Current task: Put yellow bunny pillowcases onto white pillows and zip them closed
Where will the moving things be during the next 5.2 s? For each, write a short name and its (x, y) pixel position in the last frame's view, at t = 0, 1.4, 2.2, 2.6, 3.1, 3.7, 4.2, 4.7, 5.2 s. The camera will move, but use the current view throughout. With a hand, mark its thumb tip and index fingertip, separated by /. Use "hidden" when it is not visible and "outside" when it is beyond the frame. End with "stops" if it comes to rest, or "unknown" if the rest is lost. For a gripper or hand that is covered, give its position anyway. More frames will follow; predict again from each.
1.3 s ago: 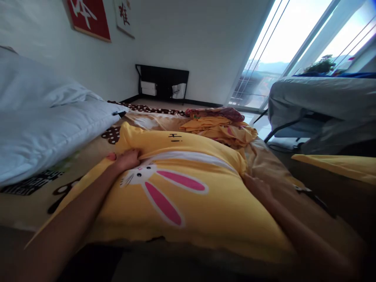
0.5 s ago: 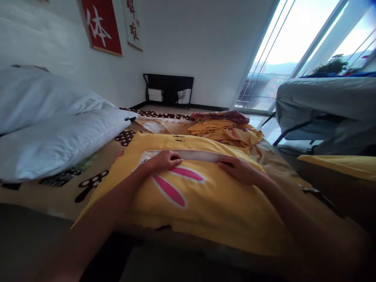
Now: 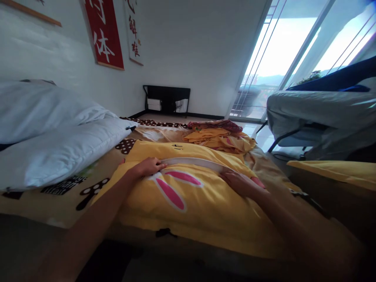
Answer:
pillow in a yellow bunny pillowcase: (189, 192) (190, 191) (195, 189) (195, 191) (198, 190) (199, 191) (198, 191) (186, 191) (187, 192)
left hand: (168, 166)/(164, 170) (146, 162)/(143, 163) (140, 158)/(139, 162) (139, 155)/(136, 159) (137, 168)/(143, 161) (141, 169)/(141, 170) (139, 165)/(135, 166) (139, 161)/(134, 162) (175, 156)/(179, 153)
right hand: (220, 175)/(220, 181) (168, 160)/(165, 161) (158, 168)/(155, 170) (142, 168)/(140, 156) (144, 179)/(139, 172) (146, 183)/(143, 179) (146, 184)/(141, 171) (217, 169)/(214, 173) unknown

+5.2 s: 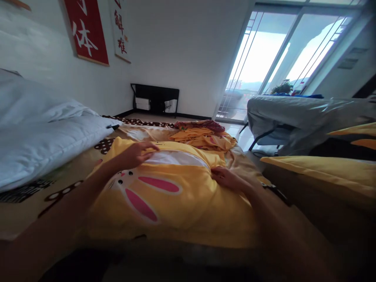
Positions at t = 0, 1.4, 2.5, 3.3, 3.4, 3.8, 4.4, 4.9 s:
left hand: (153, 154)/(158, 151) (217, 178)/(219, 177) (215, 171)/(215, 172) (213, 167)/(212, 175) (214, 167)/(213, 175) (214, 169)/(212, 175) (197, 163)/(195, 168) (195, 164)/(192, 167)

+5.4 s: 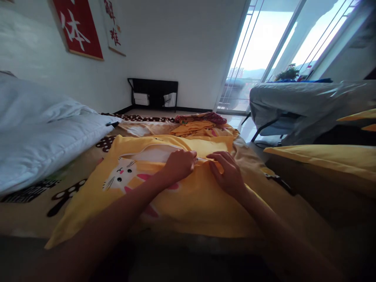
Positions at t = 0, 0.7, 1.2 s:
pillow in a yellow bunny pillowcase: (172, 185) (177, 184) (179, 183)
left hand: (193, 158)/(191, 162) (182, 156)/(178, 160) (158, 156)/(157, 159)

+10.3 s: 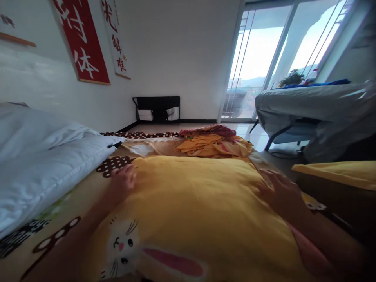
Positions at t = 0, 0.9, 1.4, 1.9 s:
left hand: (134, 178)/(137, 171) (105, 204)/(112, 185) (185, 160)/(183, 159) (150, 163)/(149, 166)

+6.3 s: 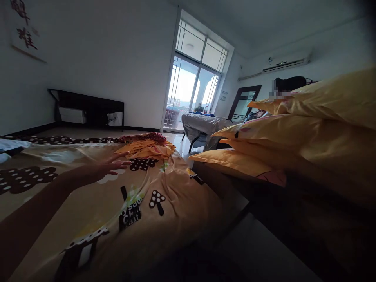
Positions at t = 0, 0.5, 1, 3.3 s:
left hand: (122, 162)/(128, 152) (117, 165)/(123, 156) (117, 177)/(118, 171) (107, 197)/(114, 188)

